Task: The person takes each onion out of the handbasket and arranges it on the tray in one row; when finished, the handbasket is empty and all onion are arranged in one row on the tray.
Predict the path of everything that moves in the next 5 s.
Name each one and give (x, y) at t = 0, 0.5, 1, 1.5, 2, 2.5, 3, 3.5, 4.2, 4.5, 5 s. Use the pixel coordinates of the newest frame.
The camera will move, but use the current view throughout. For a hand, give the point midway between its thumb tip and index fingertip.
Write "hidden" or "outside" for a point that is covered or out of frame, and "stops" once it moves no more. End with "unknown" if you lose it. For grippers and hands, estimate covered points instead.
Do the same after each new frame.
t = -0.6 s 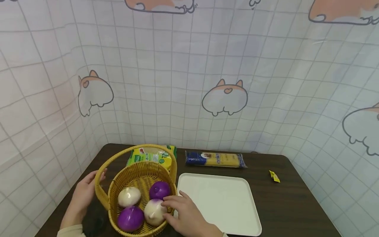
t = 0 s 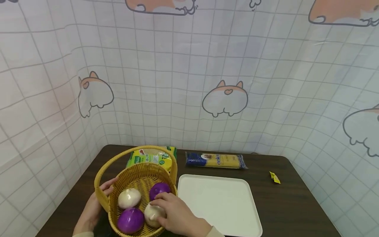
white onion with purple base: (155, 213) (154, 218) (154, 219) (156, 209) (170, 199) (192, 191) (192, 192) (187, 192) stops
right hand: (154, 207) (152, 213) (152, 215) (153, 205) (167, 192) (189, 186) (190, 186) (185, 186) (184, 187) (188, 183) (185, 182)

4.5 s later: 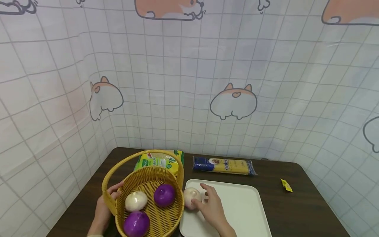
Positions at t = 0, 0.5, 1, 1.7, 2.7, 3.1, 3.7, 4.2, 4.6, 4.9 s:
purple onion: (165, 195) (165, 195) (165, 195) (163, 195) (157, 202) (155, 202) (163, 202) (171, 204) (193, 199) (202, 199)
right hand: (195, 188) (191, 186) (178, 197) (163, 190) (155, 198) (153, 198) (160, 196) (169, 199) (189, 192) (199, 192)

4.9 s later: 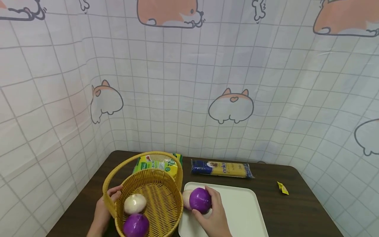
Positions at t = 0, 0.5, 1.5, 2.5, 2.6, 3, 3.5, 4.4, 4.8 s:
purple onion: (200, 200) (212, 199) (212, 202) stops
right hand: (197, 193) (209, 192) (210, 196) (210, 196) (210, 196) (212, 190) (189, 191) (144, 214) (139, 219)

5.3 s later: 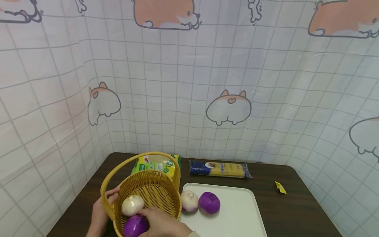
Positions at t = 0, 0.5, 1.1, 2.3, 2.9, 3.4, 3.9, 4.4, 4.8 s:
purple onion: (136, 227) (137, 227) (142, 221) (182, 205) (195, 205) (212, 202) (225, 198) (234, 200) (234, 203)
right hand: (137, 222) (137, 223) (142, 216) (180, 200) (192, 199) (210, 195) (223, 193) (232, 194) (232, 196)

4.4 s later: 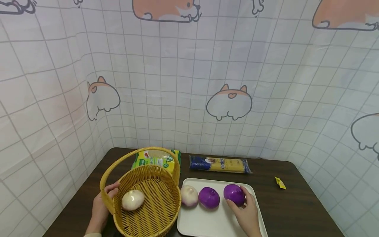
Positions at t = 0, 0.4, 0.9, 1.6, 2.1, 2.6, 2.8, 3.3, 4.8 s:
right hand: (231, 189) (231, 192) (229, 194) (229, 194) (232, 190) (222, 185) (203, 188) (171, 195) (138, 195)

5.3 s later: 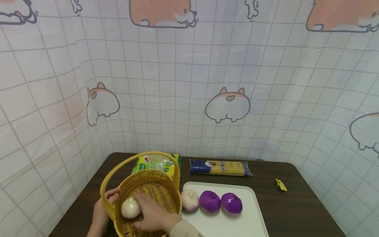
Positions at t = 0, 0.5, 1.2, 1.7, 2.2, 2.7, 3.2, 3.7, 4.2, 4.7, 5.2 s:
white onion: (131, 207) (131, 210) (130, 220) (142, 208) (149, 205) (162, 204) (180, 199) (193, 199) (214, 201) (236, 199) (252, 200)
right hand: (134, 205) (132, 208) (131, 215) (139, 202) (146, 199) (160, 197) (177, 194) (190, 194) (210, 197) (231, 194) (247, 193)

